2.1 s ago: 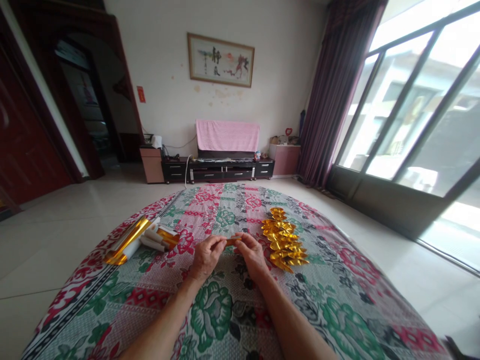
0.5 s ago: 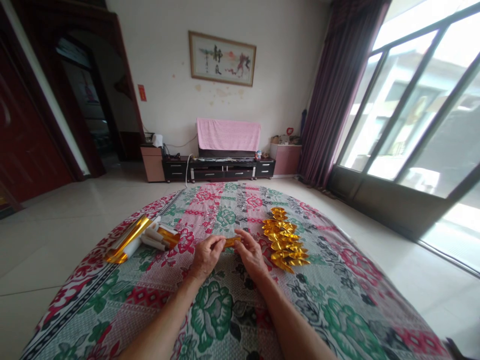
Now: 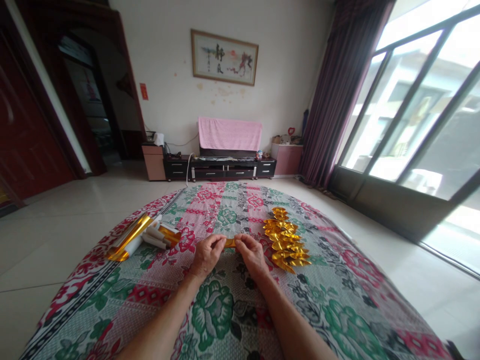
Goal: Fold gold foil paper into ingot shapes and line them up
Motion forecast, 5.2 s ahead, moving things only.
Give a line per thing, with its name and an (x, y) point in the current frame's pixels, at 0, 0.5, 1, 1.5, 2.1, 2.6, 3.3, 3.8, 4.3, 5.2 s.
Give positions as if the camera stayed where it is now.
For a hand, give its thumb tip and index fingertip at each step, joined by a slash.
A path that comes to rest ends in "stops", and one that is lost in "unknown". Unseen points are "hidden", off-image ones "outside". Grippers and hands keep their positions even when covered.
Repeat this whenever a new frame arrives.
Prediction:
left hand: (225, 239)/(227, 240) (223, 241)/(226, 245) (222, 244)/(224, 249) (222, 245)/(224, 247) (223, 245)/(224, 248) (223, 245)/(225, 248) (224, 249)/(225, 249) (219, 250)/(225, 249) (216, 250)/(226, 249) (226, 250)/(225, 249)
right hand: (237, 241)/(235, 239) (236, 243)/(232, 244) (237, 245)/(232, 248) (237, 246)/(233, 248) (236, 245)/(233, 249) (235, 249)/(232, 250) stops

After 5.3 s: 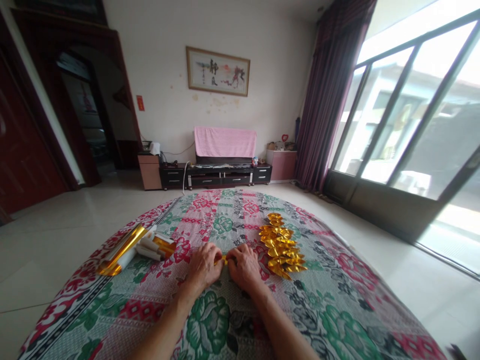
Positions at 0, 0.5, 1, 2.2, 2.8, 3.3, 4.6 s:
gold foil paper sheet: (224, 259) (222, 260) (222, 260) (222, 249) stops
left hand: (221, 259)/(221, 257) (212, 260)/(219, 257) (211, 260)/(219, 255) (214, 252)/(216, 247) (215, 248)/(218, 244) (213, 246)/(214, 243) (213, 245)/(216, 240)
right hand: (231, 259)/(228, 259) (235, 258)/(228, 259) (232, 259)/(228, 255) (235, 251)/(231, 250) (234, 250)/(228, 248) (237, 247)/(233, 243) (233, 256)/(229, 257)

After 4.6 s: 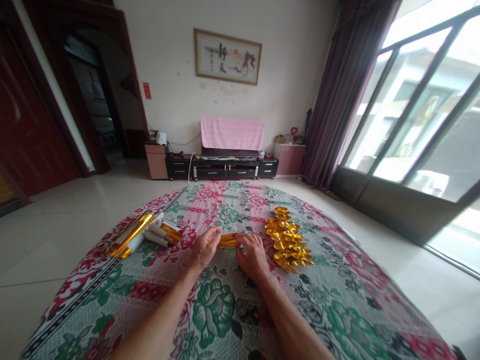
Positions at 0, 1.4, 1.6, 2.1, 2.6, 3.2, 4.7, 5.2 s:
left hand: (219, 235)/(223, 230) (223, 246)/(224, 251) (223, 244)/(223, 249) (221, 240)/(224, 233) (222, 246)/(231, 230) (228, 241)/(226, 230) (225, 241)/(229, 236) (226, 242)/(231, 239)
right hand: (239, 247)/(235, 247) (236, 247)/(234, 250) (237, 247)/(235, 251) (224, 253)/(224, 254) (234, 243)/(233, 233) (240, 236)/(239, 233) (239, 242)/(233, 239) (240, 236)/(233, 237)

